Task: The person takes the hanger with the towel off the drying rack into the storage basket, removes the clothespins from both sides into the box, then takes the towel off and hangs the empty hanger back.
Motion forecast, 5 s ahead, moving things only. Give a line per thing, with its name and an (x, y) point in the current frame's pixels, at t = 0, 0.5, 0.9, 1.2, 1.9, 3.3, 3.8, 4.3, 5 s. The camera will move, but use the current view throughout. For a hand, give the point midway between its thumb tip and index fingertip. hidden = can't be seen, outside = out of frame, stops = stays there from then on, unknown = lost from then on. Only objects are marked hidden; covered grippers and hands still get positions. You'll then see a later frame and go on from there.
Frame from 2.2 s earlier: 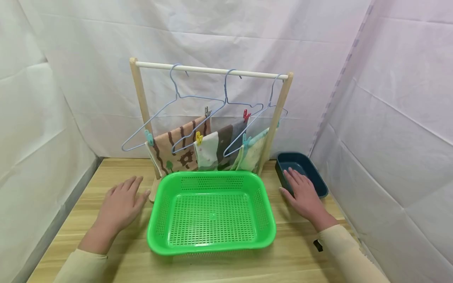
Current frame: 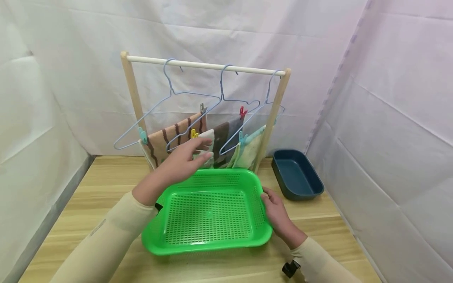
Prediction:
light blue wire hanger: (265, 106) (265, 106) (265, 106) (266, 106) (266, 106) (256, 96) (251, 98) (238, 97) (228, 101)
pale yellow towel with blue trim: (250, 151) (250, 151) (250, 151) (252, 150) (251, 150) (245, 144) (239, 145) (231, 145) (226, 148)
turquoise clothespin: hidden (276, 121) (276, 121) (276, 121) (277, 121) (268, 109) (265, 111) (257, 112) (257, 114)
turquoise clothespin: (242, 138) (242, 138) (242, 138) (244, 141) (243, 138) (232, 133) (225, 135) (212, 137) (200, 143)
left hand: (213, 148) (235, 131) (243, 129) (243, 130) (241, 128) (227, 122) (219, 125) (203, 127) (185, 131)

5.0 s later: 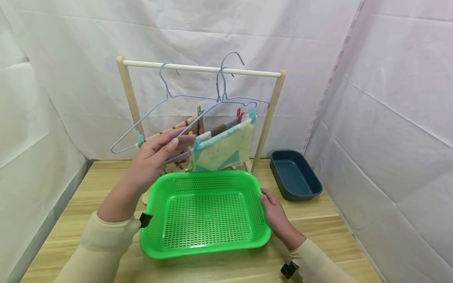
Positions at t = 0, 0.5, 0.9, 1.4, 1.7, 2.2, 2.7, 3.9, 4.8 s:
light blue wire hanger: (224, 102) (214, 106) (207, 112) (210, 133) (209, 141) (208, 147) (212, 158) (212, 162) (211, 162)
pale yellow towel with blue trim: (223, 149) (218, 152) (214, 166) (215, 182) (214, 187) (214, 194) (215, 203) (214, 207) (213, 208)
turquoise clothespin: (253, 115) (252, 121) (250, 129) (252, 153) (250, 160) (249, 166) (249, 177) (248, 178) (245, 185)
turquoise clothespin: (197, 145) (186, 149) (177, 154) (179, 172) (178, 178) (179, 185) (181, 192) (182, 195) (180, 192)
left hand: (181, 133) (166, 140) (153, 145) (158, 161) (159, 168) (161, 174) (165, 180) stops
right hand: (260, 192) (260, 192) (260, 192) (259, 192) (259, 192) (259, 192) (261, 192) (248, 177) (241, 183)

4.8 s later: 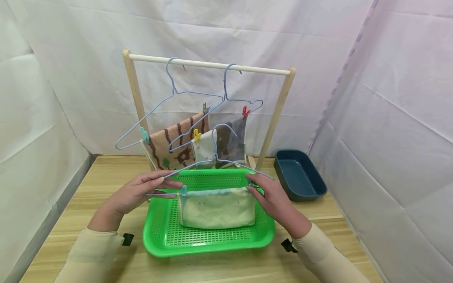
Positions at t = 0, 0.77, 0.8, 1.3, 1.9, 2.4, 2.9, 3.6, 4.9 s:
turquoise clothespin: (251, 186) (251, 186) (251, 186) (252, 185) (251, 186) (251, 186) (256, 181) (269, 167) (285, 153)
right hand: (246, 183) (248, 188) (248, 188) (249, 189) (250, 187) (252, 185) (256, 180) (268, 168) (284, 151)

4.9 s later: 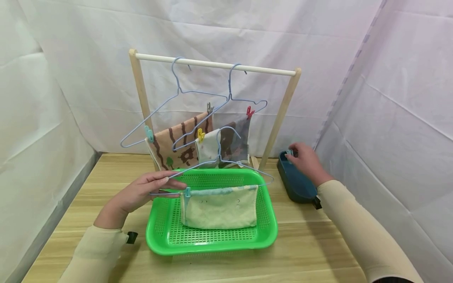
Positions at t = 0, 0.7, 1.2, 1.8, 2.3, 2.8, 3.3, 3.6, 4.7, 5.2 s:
turquoise clothespin: (289, 154) (290, 155) (286, 157) hidden hidden hidden (286, 169) stops
right hand: (288, 152) (290, 156) (287, 160) (286, 161) (286, 163) (287, 162) (286, 158) (287, 149) (193, 190) (188, 190)

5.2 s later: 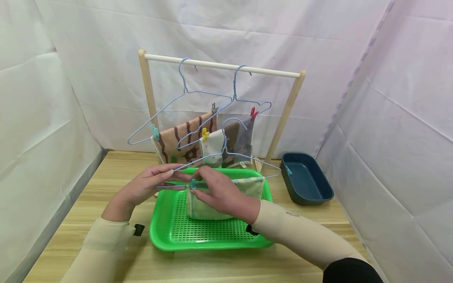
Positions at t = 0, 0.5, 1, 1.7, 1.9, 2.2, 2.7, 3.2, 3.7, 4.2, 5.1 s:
pale yellow towel with blue trim: (214, 205) (214, 205) (214, 205) (215, 205) (215, 205) (216, 204) (218, 202) (221, 201) (223, 199) stops
turquoise clothespin: (193, 185) (194, 185) (193, 184) (195, 184) (195, 182) (196, 179) (201, 176) (209, 173) (227, 168) (242, 166) (276, 144)
right hand: (191, 187) (191, 189) (191, 187) (193, 186) (194, 184) (196, 182) (200, 179) (208, 176) (225, 172) (241, 169) (277, 144)

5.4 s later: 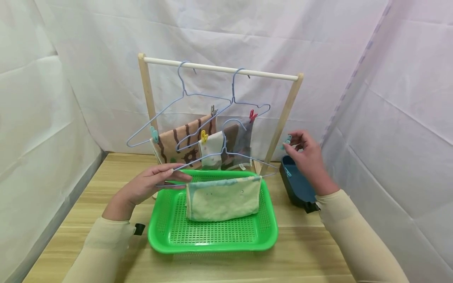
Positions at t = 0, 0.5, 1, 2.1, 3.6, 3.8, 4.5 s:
turquoise clothespin: (287, 141) (294, 140) (298, 143) (294, 165) (295, 172) stops
right hand: (287, 140) (293, 140) (298, 143) (296, 167) (293, 160) (291, 157) (246, 170)

